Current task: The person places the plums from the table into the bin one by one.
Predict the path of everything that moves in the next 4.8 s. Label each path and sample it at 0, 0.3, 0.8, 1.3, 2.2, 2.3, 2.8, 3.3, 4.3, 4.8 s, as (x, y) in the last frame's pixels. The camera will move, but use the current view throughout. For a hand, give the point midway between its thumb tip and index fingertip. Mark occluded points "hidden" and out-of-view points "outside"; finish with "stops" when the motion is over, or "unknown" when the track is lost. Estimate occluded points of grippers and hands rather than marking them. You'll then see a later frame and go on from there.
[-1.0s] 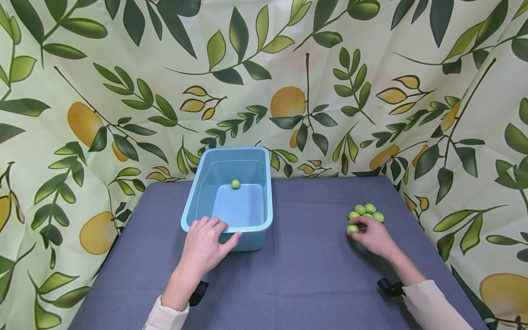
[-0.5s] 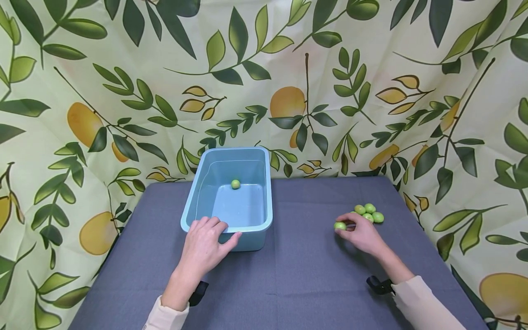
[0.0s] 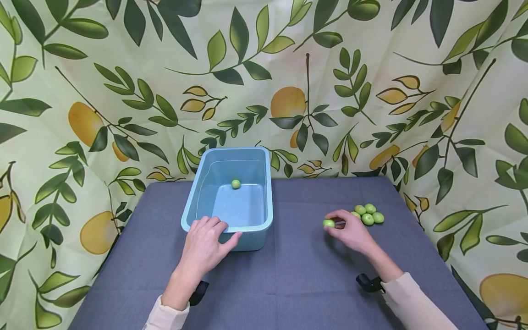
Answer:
green plum: (328, 225) (322, 223) (311, 219) (299, 212) (282, 202) (281, 202) (272, 199) (266, 198) hidden hidden
right hand: (330, 225) (323, 224) (310, 220) (298, 213) (281, 203) (279, 203) (272, 200) (263, 200) (276, 201) (287, 204)

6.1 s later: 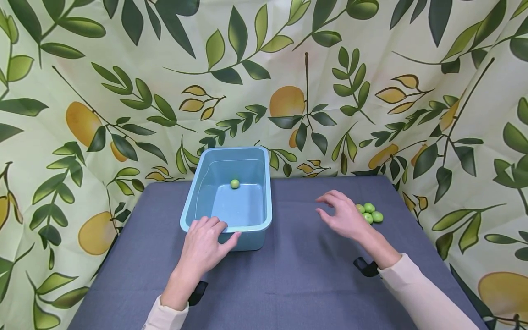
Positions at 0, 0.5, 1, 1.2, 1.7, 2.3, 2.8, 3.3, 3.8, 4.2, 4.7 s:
green plum: (353, 216) (353, 216) (353, 216) (353, 216) (353, 216) (353, 216) (352, 216) (351, 217) (348, 220) (346, 221) (340, 221)
right hand: (320, 208) (333, 209) (345, 209) (349, 210) (353, 212) (354, 216) (352, 218) (352, 219) (349, 223) (346, 223) (340, 221)

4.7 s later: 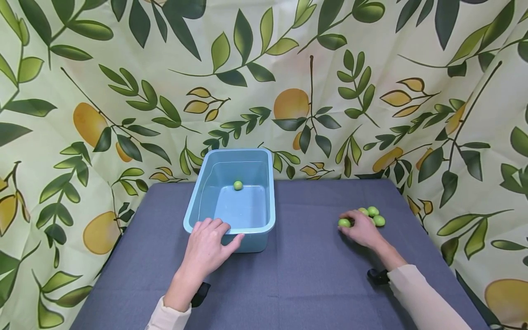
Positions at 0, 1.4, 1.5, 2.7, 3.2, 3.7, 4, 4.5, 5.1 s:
green plum: (344, 224) (320, 215) (318, 214) (295, 207) (287, 204) (278, 202) (272, 201) (267, 200) (265, 205)
right hand: (343, 224) (319, 216) (317, 215) (292, 208) (283, 207) (275, 205) (269, 204) (263, 203) (257, 200)

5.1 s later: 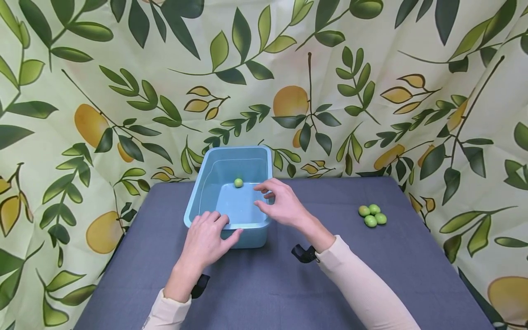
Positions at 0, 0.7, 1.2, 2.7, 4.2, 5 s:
green plum: (370, 221) (370, 221) (370, 221) hidden (368, 222) (360, 225)
left hand: (233, 233) (234, 229) (234, 224) stops
right hand: (257, 198) (275, 198) (291, 197) (352, 214) (370, 224) (362, 224)

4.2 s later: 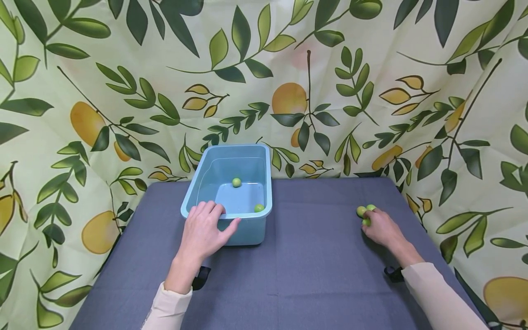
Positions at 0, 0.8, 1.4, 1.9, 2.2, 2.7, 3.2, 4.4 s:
green plum: (366, 222) (359, 225) (350, 225) (342, 224) (337, 223) (329, 221) (324, 219) (311, 212)
right hand: (368, 224) (360, 225) (352, 225) (344, 224) (339, 222) (332, 221) (326, 219) (312, 212)

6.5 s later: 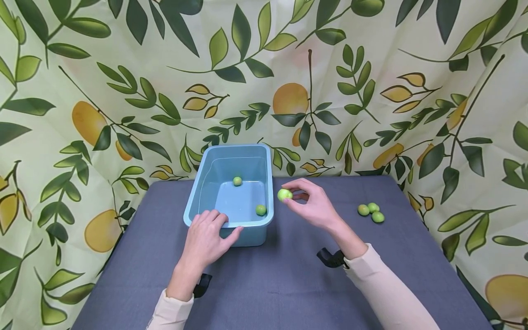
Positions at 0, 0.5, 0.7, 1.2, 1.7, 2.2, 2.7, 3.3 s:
green plum: (285, 195) (277, 194) (274, 194) (266, 195) hidden hidden hidden hidden
right hand: (285, 196) (277, 195) (274, 194) (266, 195) (264, 197) (279, 199) (287, 204) (301, 208)

